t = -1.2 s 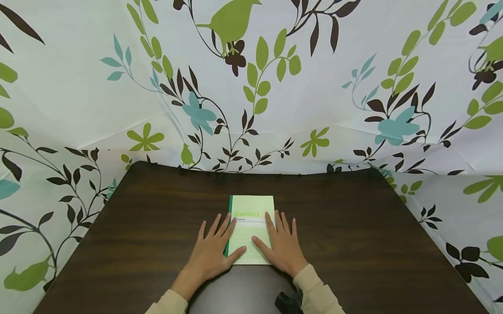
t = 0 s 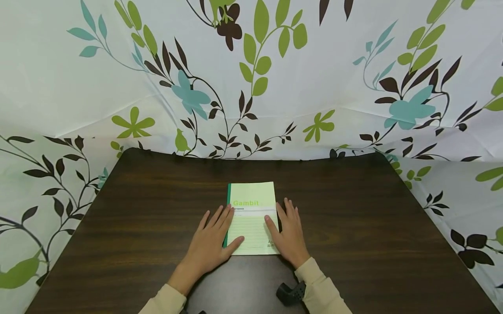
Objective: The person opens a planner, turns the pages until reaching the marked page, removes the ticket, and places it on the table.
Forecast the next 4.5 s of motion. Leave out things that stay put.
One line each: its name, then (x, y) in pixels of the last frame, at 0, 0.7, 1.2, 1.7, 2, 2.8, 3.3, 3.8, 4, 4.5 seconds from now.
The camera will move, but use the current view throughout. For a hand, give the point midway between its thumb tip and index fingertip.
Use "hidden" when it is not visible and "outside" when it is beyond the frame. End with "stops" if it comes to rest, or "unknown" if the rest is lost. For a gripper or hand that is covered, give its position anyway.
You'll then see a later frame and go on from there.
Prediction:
light green planner notebook: (252, 218) (253, 217) (251, 216) (242, 217) (229, 217) stops
right hand: (270, 213) (270, 221) (272, 212) (223, 236) (214, 244) (227, 238) (255, 225) (242, 234) (242, 235) (254, 232)

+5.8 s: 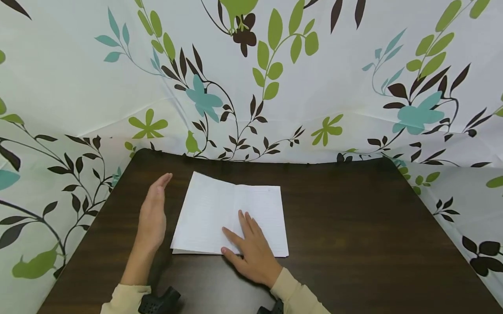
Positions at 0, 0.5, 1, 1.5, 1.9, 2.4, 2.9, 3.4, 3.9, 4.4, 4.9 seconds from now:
left hand: (166, 182) (228, 224) (224, 223) unknown
right hand: (219, 242) (223, 242) (260, 221) (256, 227) (246, 234) (246, 236) (269, 231) (267, 217) (224, 233) (221, 241) (234, 235)

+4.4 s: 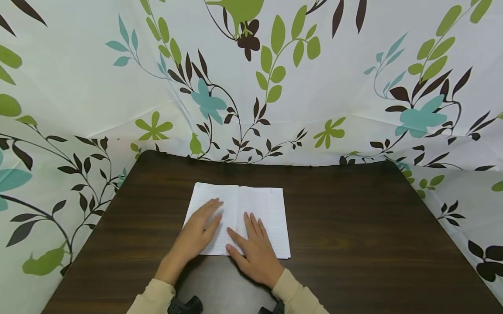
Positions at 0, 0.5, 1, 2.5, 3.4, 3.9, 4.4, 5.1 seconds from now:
left hand: (216, 210) (229, 224) unknown
right hand: (224, 241) (236, 236) (269, 221) (260, 241) (273, 225) (235, 228) (224, 242) (227, 243)

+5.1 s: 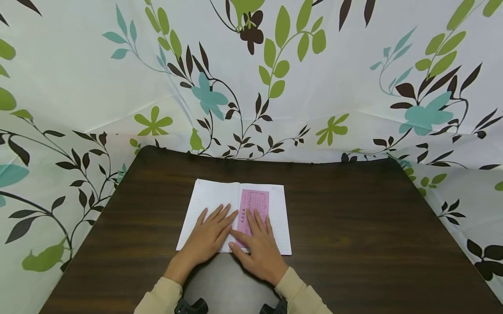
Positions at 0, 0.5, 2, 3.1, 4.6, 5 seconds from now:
pink paper ticket: (253, 218) (248, 221) (277, 211) (312, 215) stops
right hand: (227, 240) (262, 208) (291, 189) (318, 194) (244, 226) (255, 226)

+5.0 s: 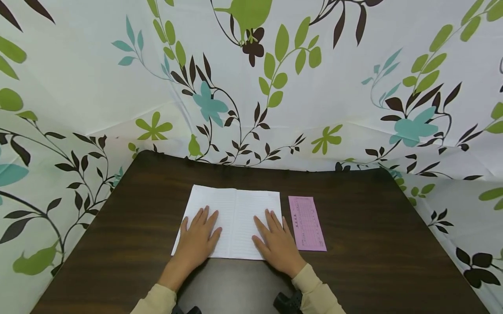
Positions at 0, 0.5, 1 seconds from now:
light green planner notebook: (233, 222) (233, 222) (247, 223)
left hand: (215, 224) (183, 209) (211, 201)

